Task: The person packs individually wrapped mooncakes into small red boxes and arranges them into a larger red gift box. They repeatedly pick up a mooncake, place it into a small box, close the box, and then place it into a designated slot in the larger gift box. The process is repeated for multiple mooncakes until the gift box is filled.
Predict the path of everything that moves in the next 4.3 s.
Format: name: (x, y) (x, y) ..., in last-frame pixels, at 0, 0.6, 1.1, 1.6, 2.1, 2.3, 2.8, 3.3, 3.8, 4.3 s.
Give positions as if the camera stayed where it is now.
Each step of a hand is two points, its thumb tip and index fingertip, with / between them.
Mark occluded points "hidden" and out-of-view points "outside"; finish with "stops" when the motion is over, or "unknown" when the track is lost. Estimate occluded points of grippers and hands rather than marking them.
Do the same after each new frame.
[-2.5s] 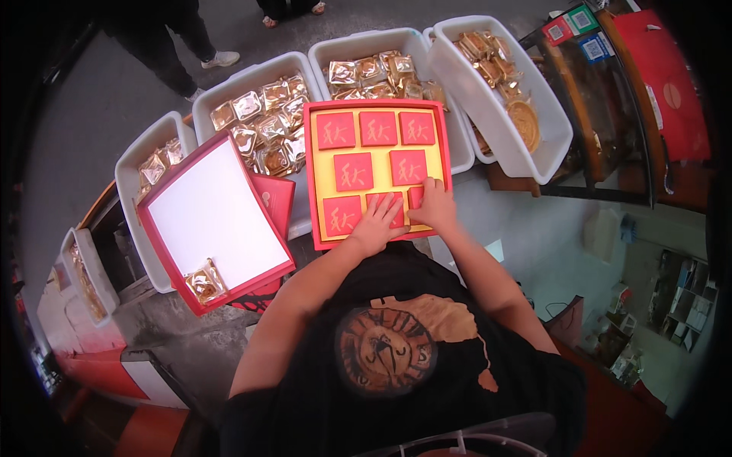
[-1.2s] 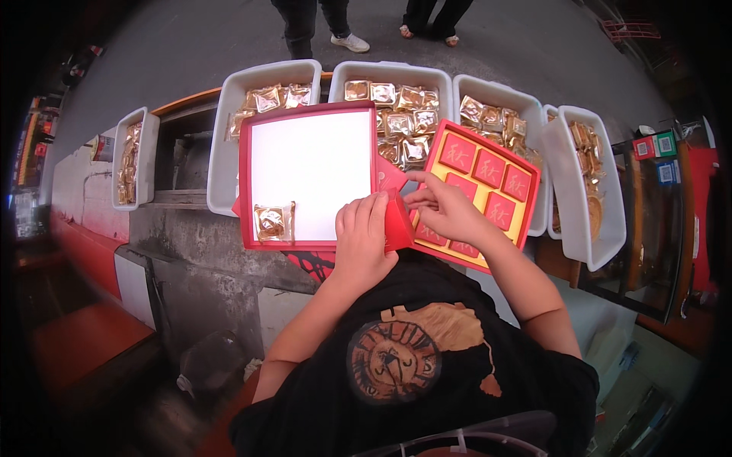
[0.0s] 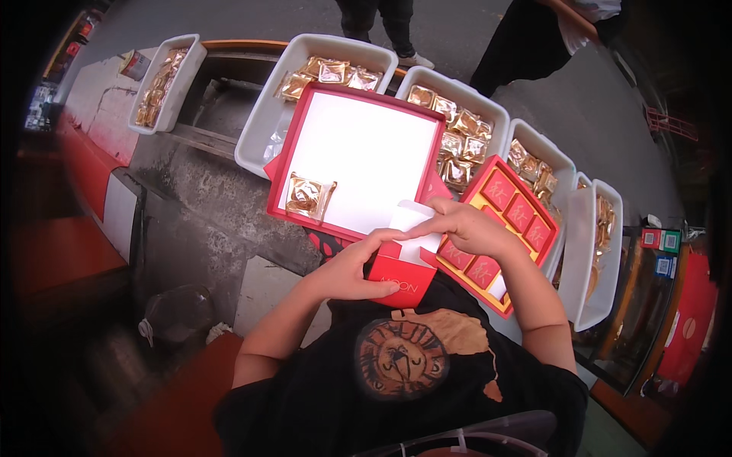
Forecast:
small red mooncake box: (403, 272) (288, 266) (276, 247) (375, 210) (435, 276) (444, 291) (452, 294) (448, 297) (458, 296) (455, 295)
wrapped mooncake: (308, 197) (304, 197) (349, 199) (394, 211) (431, 249) (436, 256) (440, 265) (444, 277) hidden hidden
left hand: (397, 292)/(403, 237) (317, 282)/(277, 262) (311, 265)/(269, 249) (374, 237)/(367, 210) (419, 291)/(402, 218) (425, 303)/(417, 228) (419, 307)/(407, 231) (410, 291)/(420, 278) (414, 283)/(429, 274) (429, 269)/(431, 263)
right hand: (449, 237)/(426, 244) (317, 208)/(317, 181) (348, 174)/(346, 180) (403, 181)/(413, 192) (459, 255)/(477, 238) (450, 275)/(458, 248) (476, 257)/(459, 236) (452, 292)/(443, 270) (460, 293)/(471, 279) (469, 271)/(469, 269)

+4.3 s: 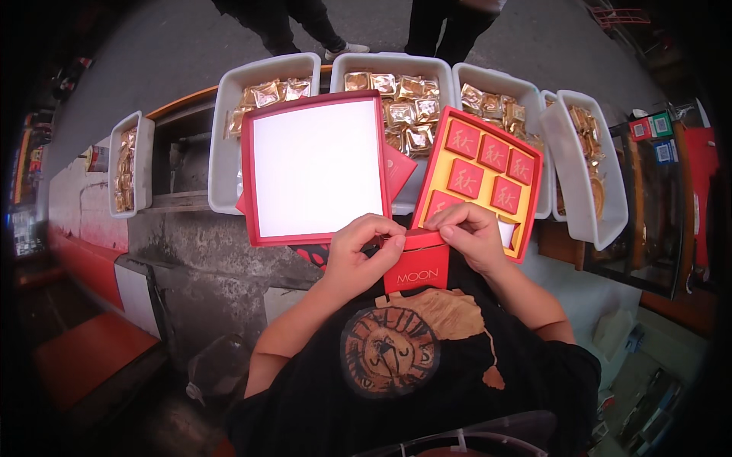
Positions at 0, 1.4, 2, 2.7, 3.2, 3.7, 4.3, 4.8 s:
small red mooncake box: (415, 262) (509, 234) (509, 230) (520, 225) (520, 225) hidden hidden hidden
red gift box lid with calligraphy: (316, 168) (316, 168) (316, 168) (316, 167) (280, 132) (507, 157) (480, 183) (477, 185)
left hand: (399, 243)/(399, 236) (475, 249)/(478, 225) (470, 251)/(489, 245) (423, 195)/(420, 171) (303, 236)/(263, 188) (454, 191)/(439, 171) (432, 210)/(413, 196) (418, 230)/(416, 230)
right hand: (442, 231)/(442, 228) (500, 263)/(518, 226) (504, 251)/(507, 218) (512, 229)/(511, 219) (455, 173)/(451, 157) (564, 219)/(554, 222) (526, 236)/(514, 241) (527, 247)/(508, 250)

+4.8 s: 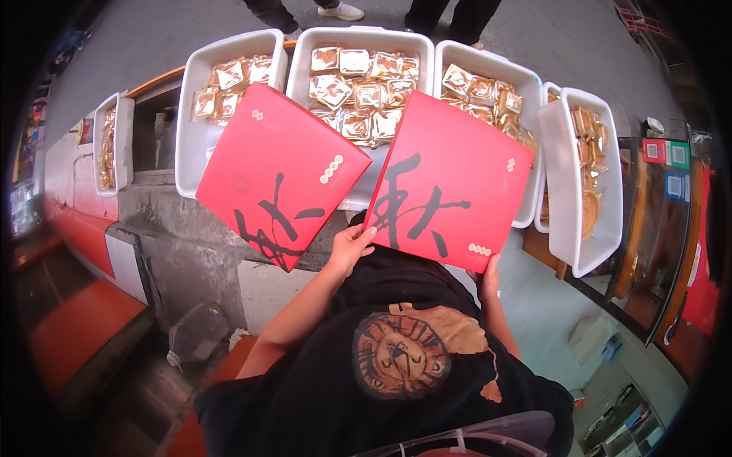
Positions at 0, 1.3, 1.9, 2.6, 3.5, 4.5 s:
red gift box filled with small boxes: (448, 185) (450, 181) (288, 160) stops
red gift box lid with calligraphy: (448, 183) (450, 178) (287, 157) (343, 202) stops
red gift box lid with calligraphy: (280, 175) (237, 190) (138, 198) (471, 187) (465, 167) (287, 143)
red gift box with yellow slotted insert: hidden (281, 226) (193, 216) (468, 188) (458, 171) (449, 185)
left hand: (373, 228)/(374, 225) (232, 258)/(236, 245) (166, 308)/(164, 278) (376, 230)/(354, 207) (398, 208)/(378, 189) (391, 224)/(375, 192)
right hand: (499, 255)/(480, 252) (501, 246)/(494, 229) (350, 185)/(348, 163) (523, 231)/(520, 218) (532, 205)/(526, 194) (464, 187)/(490, 143)

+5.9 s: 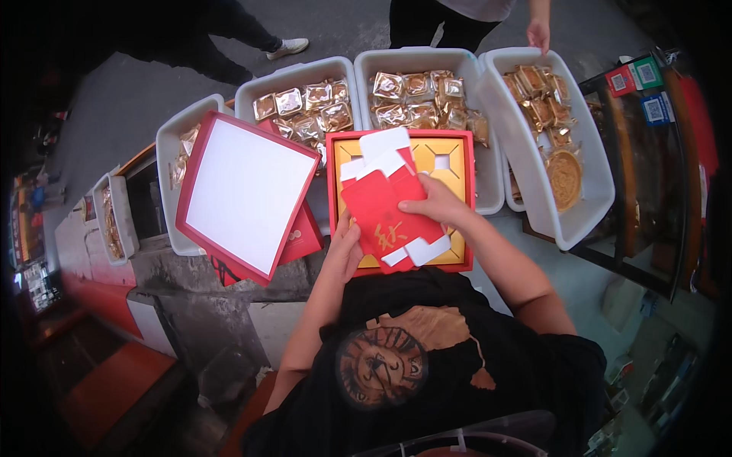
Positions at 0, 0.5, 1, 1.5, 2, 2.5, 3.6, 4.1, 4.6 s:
stack of flat red cartons: (391, 206) (323, 237) (334, 220) (374, 196) (251, 272) (219, 295) (211, 267) (215, 268) (207, 267)
pair of wrapped mooncakes: hidden hidden hidden hidden (476, 131) (468, 130) (251, 185) (247, 203) (247, 203)
wrapped mooncake: hidden hidden hidden hidden (387, 86) (387, 86) (387, 86) (396, 91) (357, 109)
left hand: (356, 223)/(360, 203) (313, 247)/(318, 226) (319, 228)/(327, 211) (354, 213)/(349, 188) (236, 281)/(254, 237) (215, 306)/(223, 271) (209, 273)/(219, 245) (220, 274)/(222, 255) (210, 277)/(215, 255)
right hand: (401, 205)/(401, 184) (402, 206)/(426, 165) (417, 204)/(417, 189) (399, 183)/(391, 171) (475, 133)/(483, 125) (467, 135)/(466, 111) (265, 206)/(244, 201) (390, 90)/(393, 77) (341, 102)/(361, 92)

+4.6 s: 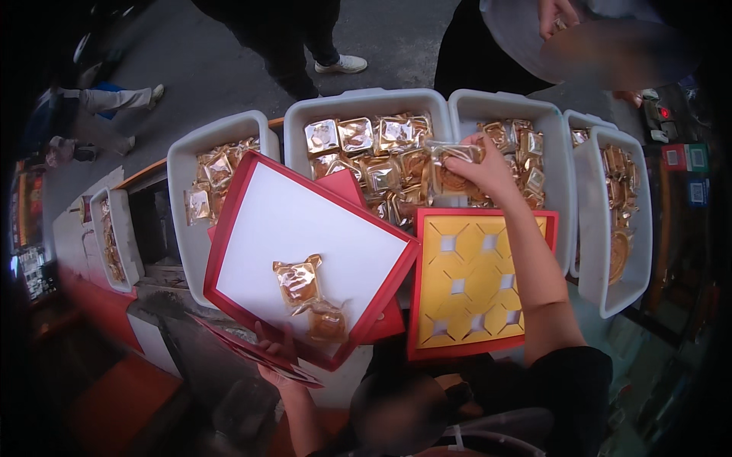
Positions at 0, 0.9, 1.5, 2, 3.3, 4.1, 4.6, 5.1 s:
stack of flat red cartons: (257, 352) (277, 303) stops
wrapped mooncake: (454, 167) (334, 266) hidden hidden hidden hidden hidden hidden
wrapped mooncake: hidden (415, 168) (363, 136) (300, 229) (300, 229) hidden hidden hidden
white plastic bin of mooncakes: (615, 217) (615, 217) (615, 217) (615, 217) (615, 217) (623, 231) (582, 302) (568, 305)
left hand: (258, 357)/(257, 323) (249, 334)/(225, 325) (272, 345)/(256, 339) (286, 333)/(279, 328) (239, 334)/(221, 319) (594, 220)/(588, 212) (559, 355)/(556, 352) (559, 187)/(555, 159)
right hand: (448, 163)/(463, 147) (436, 164)/(438, 151) (348, 162)/(359, 133) (249, 133)/(253, 127) (578, 271)/(588, 261) (601, 300)/(600, 288) (589, 377)/(587, 362) (579, 383)/(578, 370)

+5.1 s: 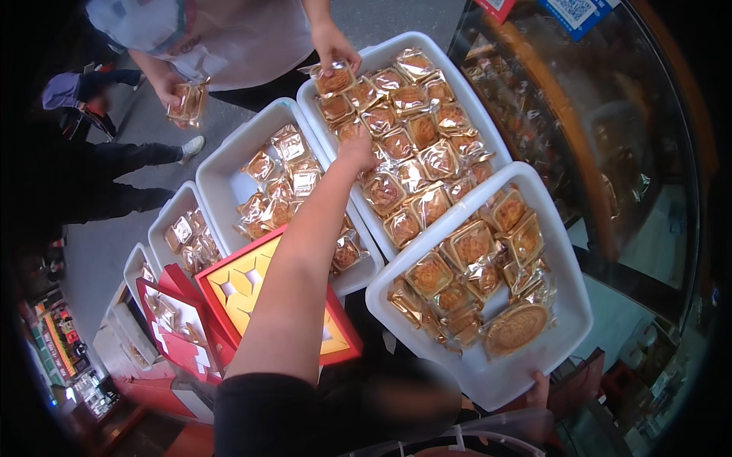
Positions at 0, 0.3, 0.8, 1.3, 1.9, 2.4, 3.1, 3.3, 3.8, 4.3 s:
white plastic bin of mooncakes: (480, 283) (478, 284) (480, 282) (477, 281) (475, 283) (469, 261) (450, 203) (455, 200) (437, 295) (304, 394)
handful of wrapped mooncakes: (383, 191) (383, 191) (394, 200) (398, 152) (442, 175) (385, 145) (221, 419) (233, 437) (193, 420) (166, 342)
left hand: (377, 162)/(360, 133) (368, 155)/(352, 134) (402, 213)/(403, 186) (399, 149)/(388, 116) (451, 166)/(425, 156) (395, 145)/(353, 128) (246, 398)/(212, 378) (252, 414)/(227, 402) (217, 404)/(195, 404) (184, 325)/(164, 314)
right hand: (533, 375)/(539, 354) (533, 375)/(537, 354) (536, 373)/(541, 351) (531, 371)/(535, 351) (529, 368)/(533, 351) (538, 349)/(540, 330) (527, 256)/(529, 246) (543, 253)/(556, 248) (575, 297)/(615, 282) (385, 364)/(403, 342)

